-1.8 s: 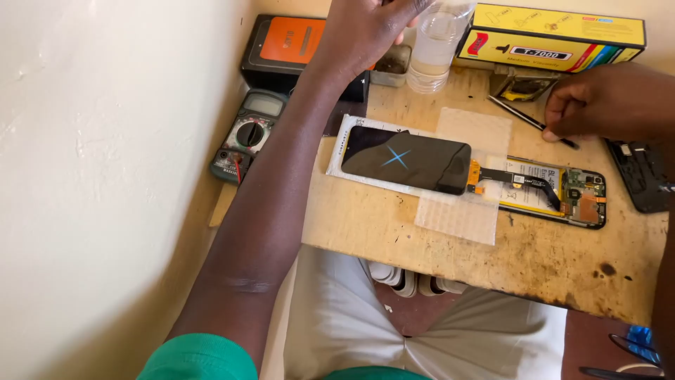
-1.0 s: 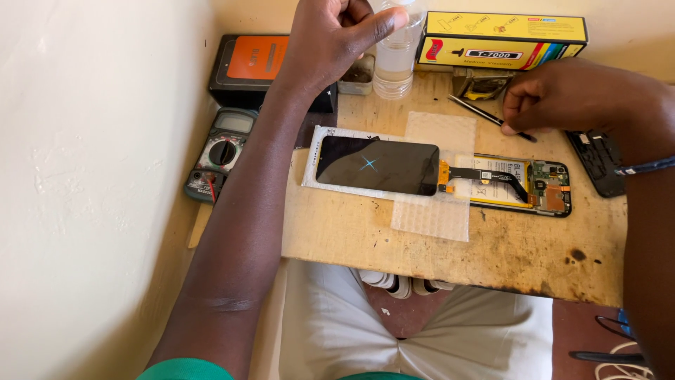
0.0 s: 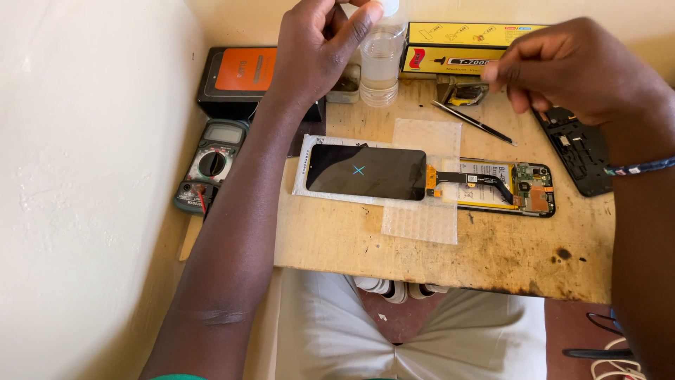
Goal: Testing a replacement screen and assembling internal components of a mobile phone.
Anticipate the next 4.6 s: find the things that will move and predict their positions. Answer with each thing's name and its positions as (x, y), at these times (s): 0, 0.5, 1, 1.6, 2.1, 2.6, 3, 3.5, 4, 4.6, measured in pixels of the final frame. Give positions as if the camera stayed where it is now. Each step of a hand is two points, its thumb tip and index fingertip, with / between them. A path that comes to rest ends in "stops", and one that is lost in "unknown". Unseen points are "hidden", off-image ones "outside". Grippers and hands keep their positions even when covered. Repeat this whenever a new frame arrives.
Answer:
yellow T-7000 glue box: (469, 50) (469, 50) (469, 50) (469, 50) (484, 49) (520, 40) (525, 41) (540, 31) (551, 10) (536, 18)
left hand: (373, 10)/(363, 23) (384, 15)/(373, 2) (377, 1)/outside (385, 11)/outside (385, 7)/outside (427, 64)/(426, 3) (418, 61)/(444, 28) (434, 7)/(388, 29) (436, 22)/(440, 12) (436, 14)/outside
right hand: (486, 74)/(491, 94) outside/(604, 37) outside/(569, 35) (566, 2)/(573, 42) (546, 21)/(550, 55) (606, 24)/(573, 28) (614, 20)/(580, 17) (622, 26)/(589, 12) (631, 15)/outside (620, 23)/(597, 5)

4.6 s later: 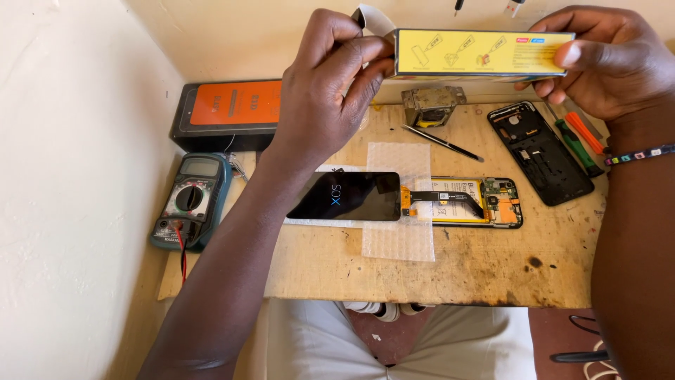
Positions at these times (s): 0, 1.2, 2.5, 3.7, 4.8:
yellow T-7000 glue box: (482, 54) (484, 68) (450, 81) stops
left hand: (390, 57)/(385, 43) (374, 65)/(382, 63) (352, 50)/(341, 25) (332, 37)/(333, 50) (331, 38)/(331, 52)
right hand: (555, 55)/(535, 38) (555, 55)/(530, 61) (503, 61)/(517, 87) (557, 29)/(541, 48) (559, 24)/(540, 46)

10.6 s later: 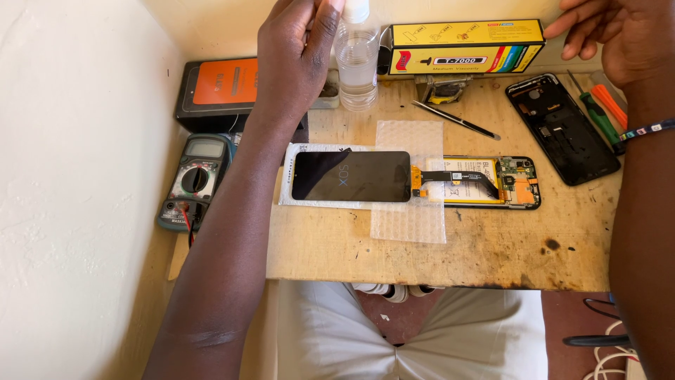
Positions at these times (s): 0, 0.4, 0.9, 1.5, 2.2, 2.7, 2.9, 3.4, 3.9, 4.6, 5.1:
left hand: outside/(313, 39) (330, 1)/(312, 41) outside/(302, 21) outside/(301, 19) outside/(304, 18) outside/(303, 22) outside/(303, 17) outside/(303, 19) (283, 2)/(303, 22) outside/(313, 11) outside/(314, 11)
right hand: outside/(563, 9) outside/(566, 7) (433, 127)/(425, 115) (466, 112)/(474, 124) (439, 121)/(440, 133) (405, 141)/(401, 122) (386, 196)/(366, 138) (381, 217)/(360, 146) (410, 105)/(422, 121) (501, 20)/(456, 103) (483, 32)/(456, 110)

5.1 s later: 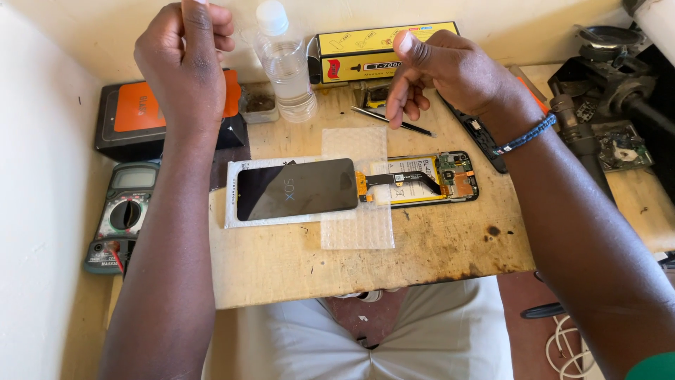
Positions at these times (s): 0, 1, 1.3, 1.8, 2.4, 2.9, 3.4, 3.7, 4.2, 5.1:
black phone back cover: (478, 134) (478, 134) (478, 134) (478, 134) (493, 121) (483, 125) (472, 117) (467, 113) stops
right hand: (396, 38)/(387, 114) (391, 48)/(390, 117) (391, 51)/(390, 117) (437, 29)/(420, 99) (495, 79)/(493, 80) (463, 81)/(470, 85) (468, 89)/(471, 90) (504, 93)/(490, 96) (491, 89)/(475, 90) (464, 97)/(441, 81)

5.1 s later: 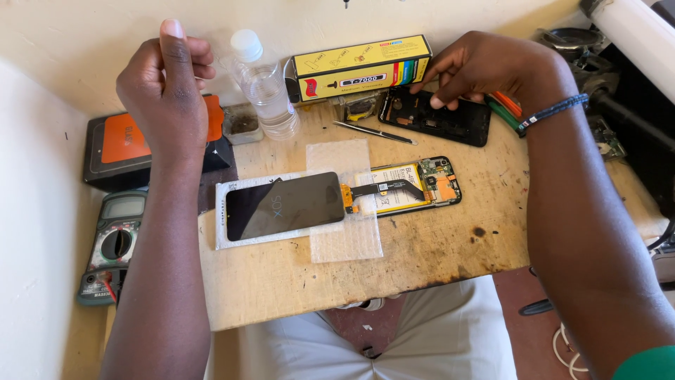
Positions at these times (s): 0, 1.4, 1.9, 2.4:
right hand: (436, 106)/(415, 92) (436, 114)/(422, 102) (434, 114)/(425, 102) (449, 102)/(447, 97)

